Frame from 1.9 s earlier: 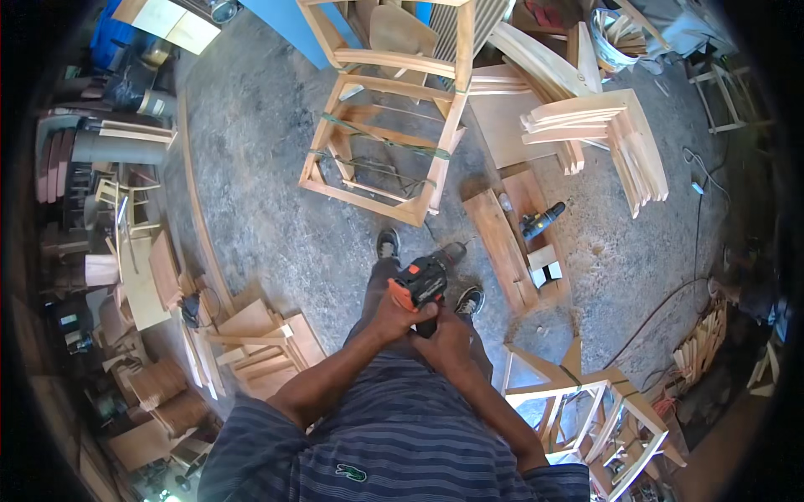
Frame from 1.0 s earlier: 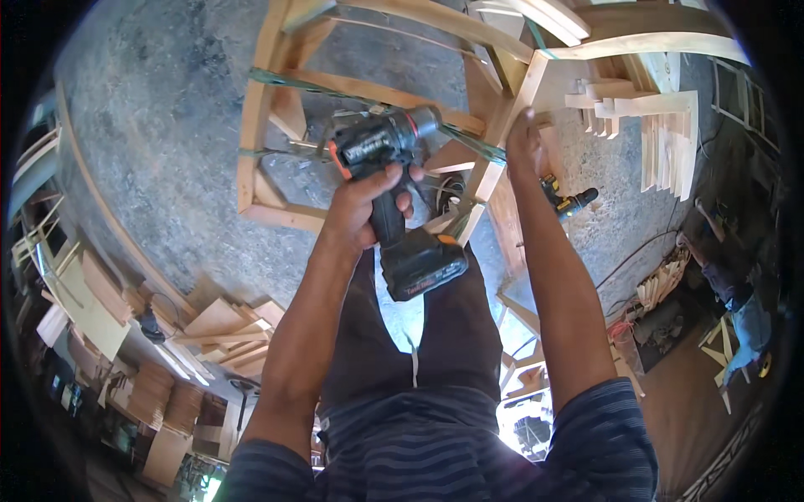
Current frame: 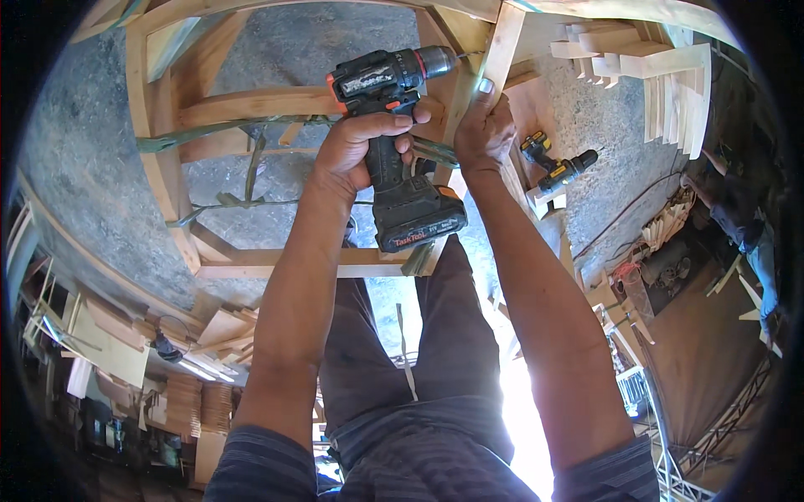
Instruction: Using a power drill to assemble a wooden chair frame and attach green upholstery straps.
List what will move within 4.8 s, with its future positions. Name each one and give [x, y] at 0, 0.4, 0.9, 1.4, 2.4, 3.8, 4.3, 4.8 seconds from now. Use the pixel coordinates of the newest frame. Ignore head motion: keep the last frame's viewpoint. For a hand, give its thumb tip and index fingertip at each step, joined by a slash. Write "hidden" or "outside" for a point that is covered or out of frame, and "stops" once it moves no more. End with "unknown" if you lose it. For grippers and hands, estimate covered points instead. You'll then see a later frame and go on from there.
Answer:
black and orange cordless drill: [382, 92] [382, 90] [386, 95] [386, 93] [374, 97] [369, 118] [393, 134] [476, 155]
left hand: [402, 124]/[416, 99] [401, 123]/[415, 100] [410, 125]/[421, 106] [410, 126]/[418, 105] [392, 124]/[402, 104] [388, 142]/[401, 118] [404, 173]/[420, 136] [476, 195]/[477, 167]
right hand: [486, 87]/[479, 107] [486, 87]/[479, 106] [485, 88]/[477, 106] [484, 90]/[477, 103] [454, 88]/[459, 107] [477, 86]/[472, 104] [469, 77]/[466, 89] [530, 228]/[531, 227]

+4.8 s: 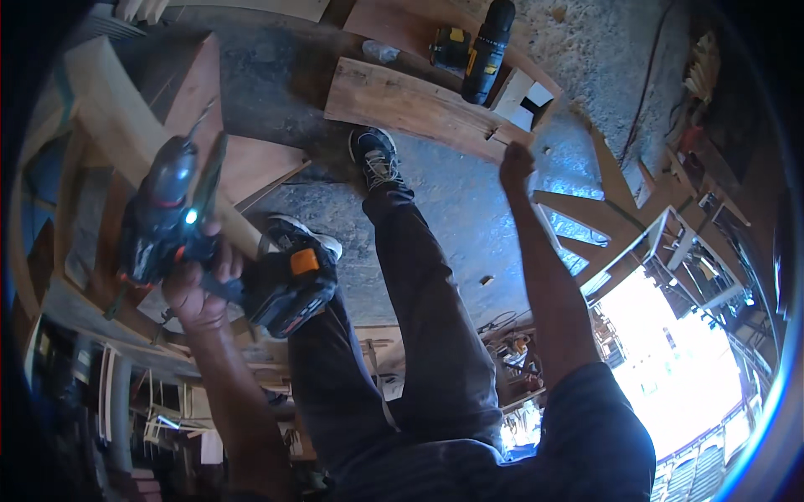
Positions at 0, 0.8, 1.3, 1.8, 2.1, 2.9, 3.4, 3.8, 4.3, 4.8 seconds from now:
black and orange cordless drill: [167, 238] [177, 247] [151, 311] [160, 302] [163, 255] hidden hidden hidden hidden hidden
left hand: [197, 273]/[213, 217] [178, 273]/[159, 200] [168, 355]/[173, 307] [173, 348]/[176, 296] [166, 309]/[171, 243] unknown
right hand: [506, 148]/[508, 146] [511, 106]/[524, 108] [500, 112]/[507, 114] [504, 105]/[511, 115] [517, 137]/[510, 142] outside unknown

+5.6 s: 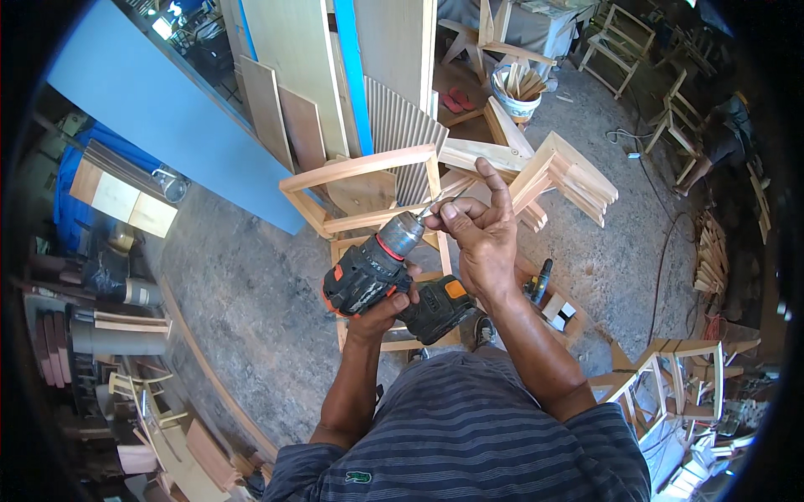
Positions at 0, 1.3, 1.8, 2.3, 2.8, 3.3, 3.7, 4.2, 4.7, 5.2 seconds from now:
black and orange cordless drill: [374, 276] [376, 272] [379, 276] [369, 294] [395, 290] [403, 296] [374, 291] [399, 279] [415, 278] [417, 278]
left hand: [404, 300]/[391, 251] [404, 299]/[394, 250] [405, 299]/[399, 253] [385, 312]/[386, 295] [411, 304]/[411, 291] [416, 302]/[412, 292] [370, 291]/[385, 291] [392, 277]/[410, 280] [410, 277]/[426, 277] [414, 276]/[427, 276]
right hand: [449, 210]/[464, 169] [435, 214]/[447, 182] [439, 218]/[451, 188] [540, 333]/[544, 331] [569, 361]/[570, 359] [535, 353]/[536, 354] [490, 294]/[490, 299] [457, 253]/[462, 264] stops

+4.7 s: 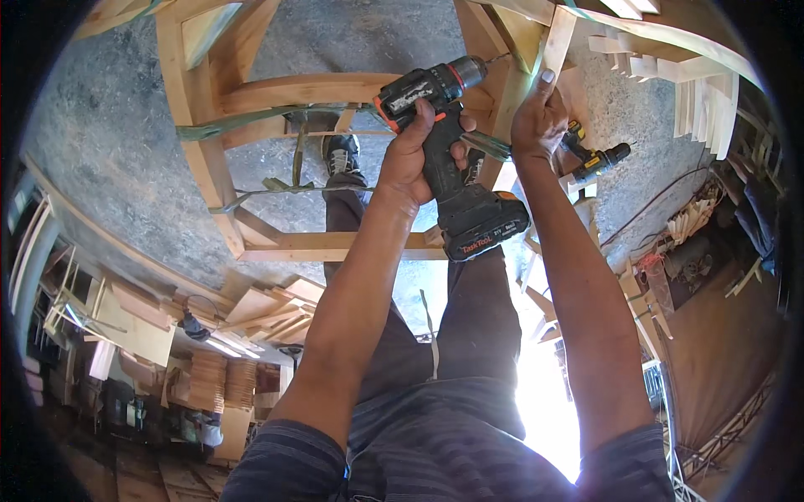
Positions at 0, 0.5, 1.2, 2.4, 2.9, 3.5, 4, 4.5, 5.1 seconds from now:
black and orange cordless drill: [425, 103] [430, 102] [426, 99] [414, 88] [414, 84] [416, 88] [416, 90] [410, 88] [415, 82]
left hand: [417, 102]/[453, 103] [429, 104]/[456, 101] [427, 106]/[451, 107] [426, 90]/[443, 89] [427, 91]/[440, 93] [439, 107]/[443, 93] [447, 122]/[453, 99] [437, 117]/[447, 93] [443, 113]/[450, 104]

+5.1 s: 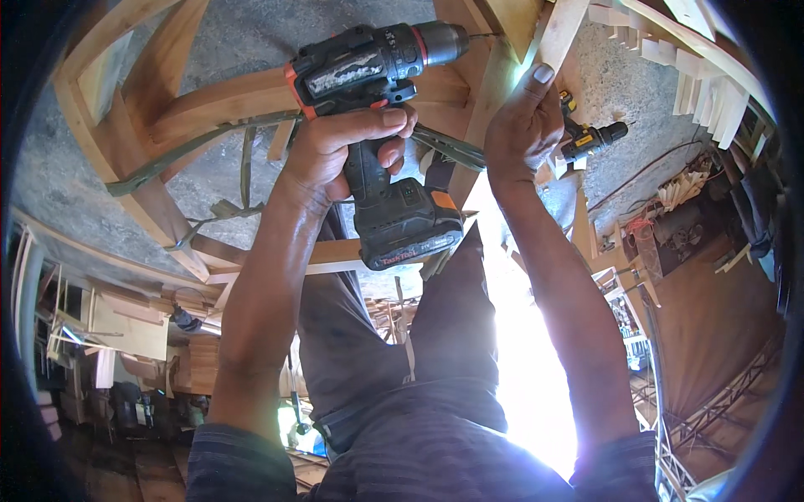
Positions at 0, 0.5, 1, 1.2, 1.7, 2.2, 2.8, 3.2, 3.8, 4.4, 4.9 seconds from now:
black and orange cordless drill: [359, 80] [367, 78] [371, 76] [374, 76] [381, 75] [393, 71] [396, 65] [400, 65] [304, 123] [406, 94] [405, 94]
left hand: [397, 121]/[409, 105] [412, 117]/[419, 108] [416, 115]/[425, 110] [417, 114]/[426, 111] [422, 113]/[430, 109] [437, 109]/[444, 97] [441, 109]/[447, 96] [440, 106]/[448, 94] [366, 157]/[380, 130] [450, 118]/[456, 91] [448, 116]/[456, 95]
right hand: [549, 70]/[514, 84] [557, 73]/[519, 88] [554, 74]/[518, 94] [557, 74]/[517, 92] [551, 74]/[515, 89] [556, 75]/[521, 86] [554, 74]/[525, 79] [554, 72]/[527, 89] [553, 64]/[524, 76] outside outside

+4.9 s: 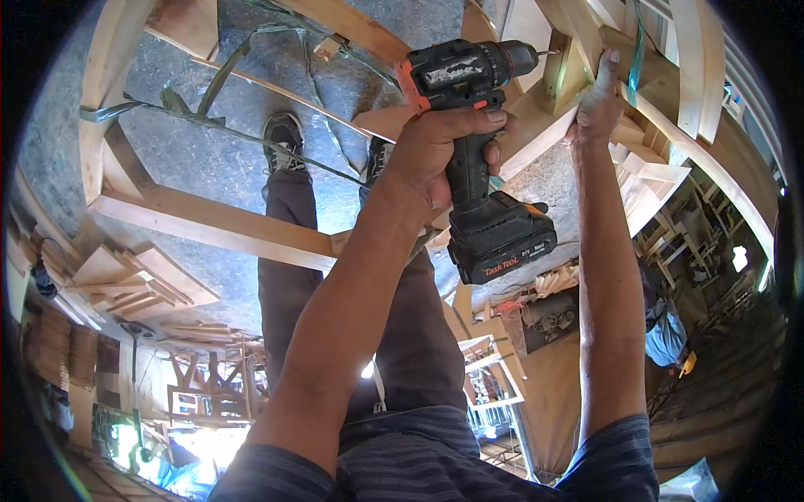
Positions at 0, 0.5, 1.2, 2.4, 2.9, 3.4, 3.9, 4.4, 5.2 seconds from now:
black and orange cordless drill: [457, 85] [448, 53] [447, 57] [442, 60] [447, 81] [448, 88] [452, 89] [459, 89] [472, 86]
left hand: [492, 119]/[495, 109] [484, 94]/[486, 96] [485, 103]/[489, 92] [473, 103]/[476, 98] [480, 117]/[488, 113] [481, 121]/[488, 113] [487, 125]/[492, 115] [490, 123]/[496, 114] [503, 120]/[508, 108]

